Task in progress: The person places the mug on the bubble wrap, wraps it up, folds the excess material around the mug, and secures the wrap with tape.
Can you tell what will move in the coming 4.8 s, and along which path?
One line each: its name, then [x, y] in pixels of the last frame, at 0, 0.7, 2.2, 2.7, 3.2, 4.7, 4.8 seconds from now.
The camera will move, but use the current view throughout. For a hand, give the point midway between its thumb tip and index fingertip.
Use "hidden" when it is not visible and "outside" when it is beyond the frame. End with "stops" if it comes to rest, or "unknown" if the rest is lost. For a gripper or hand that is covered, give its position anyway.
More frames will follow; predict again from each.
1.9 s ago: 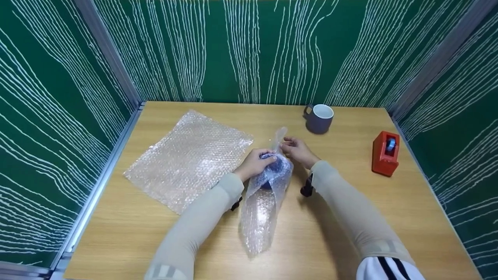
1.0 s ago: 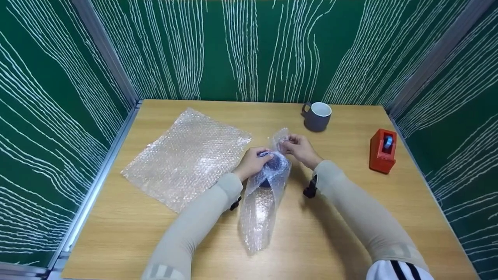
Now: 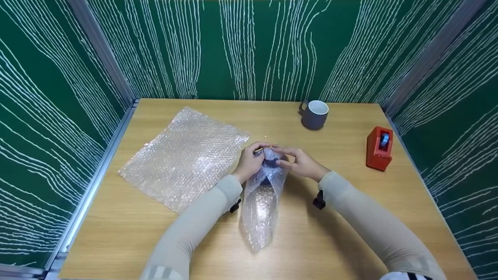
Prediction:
left hand: [278, 148] [279, 153] [281, 164] [281, 164] [279, 155] stops

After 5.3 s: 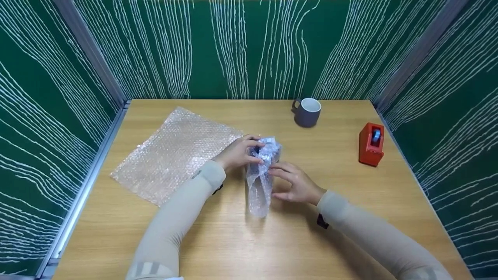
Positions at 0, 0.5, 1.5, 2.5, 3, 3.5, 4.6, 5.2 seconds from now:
left hand: [275, 152] [275, 152] [271, 151] [272, 146] [272, 142] [272, 145] [277, 157] [276, 160]
right hand: [279, 183] [275, 187] [281, 157] [280, 146] [285, 138] [283, 138] [280, 156] [280, 159]

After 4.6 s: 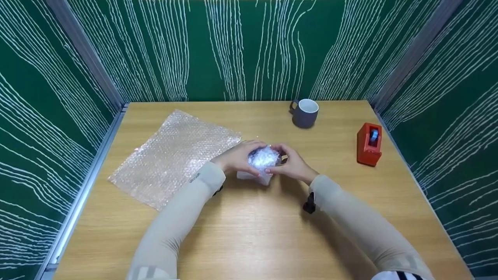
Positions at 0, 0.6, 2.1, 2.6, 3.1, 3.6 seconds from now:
right hand: [278, 158] [278, 160] [337, 137] [352, 135] [369, 137] [381, 141]

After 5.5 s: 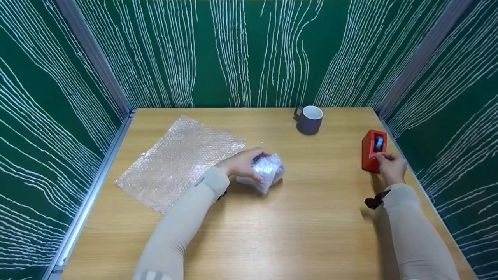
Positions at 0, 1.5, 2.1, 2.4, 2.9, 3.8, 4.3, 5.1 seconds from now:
right hand: [391, 151] [392, 160] [394, 167] [395, 167] [394, 165] [388, 160] stops

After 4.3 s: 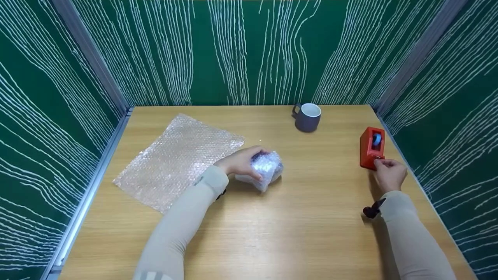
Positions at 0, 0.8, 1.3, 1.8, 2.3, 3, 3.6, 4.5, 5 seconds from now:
strip of clear tape: hidden hidden [381, 160] [374, 151] [356, 143] [329, 139] [308, 142] [277, 147] [269, 149]
right hand: [386, 158] [387, 160] [386, 158] [379, 149] [364, 140] [338, 137] [317, 144] [289, 152] [281, 154]

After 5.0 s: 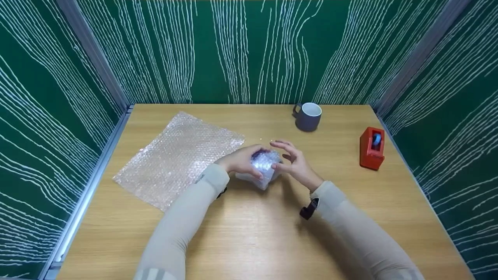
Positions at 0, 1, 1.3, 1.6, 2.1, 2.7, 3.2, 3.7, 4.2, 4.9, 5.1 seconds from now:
strip of clear tape: [269, 147] [280, 153] [283, 155] [287, 154] [280, 156] hidden hidden hidden hidden hidden hidden
left hand: [276, 162] [280, 165] [280, 166] [280, 166] [280, 165] [279, 165] [279, 166] [278, 162] [274, 161] [257, 158] [253, 158]
right hand: [282, 152] [294, 159] [295, 162] [298, 162] [291, 161] [285, 164] [285, 166] [287, 165] [281, 161] [270, 164] [272, 164]

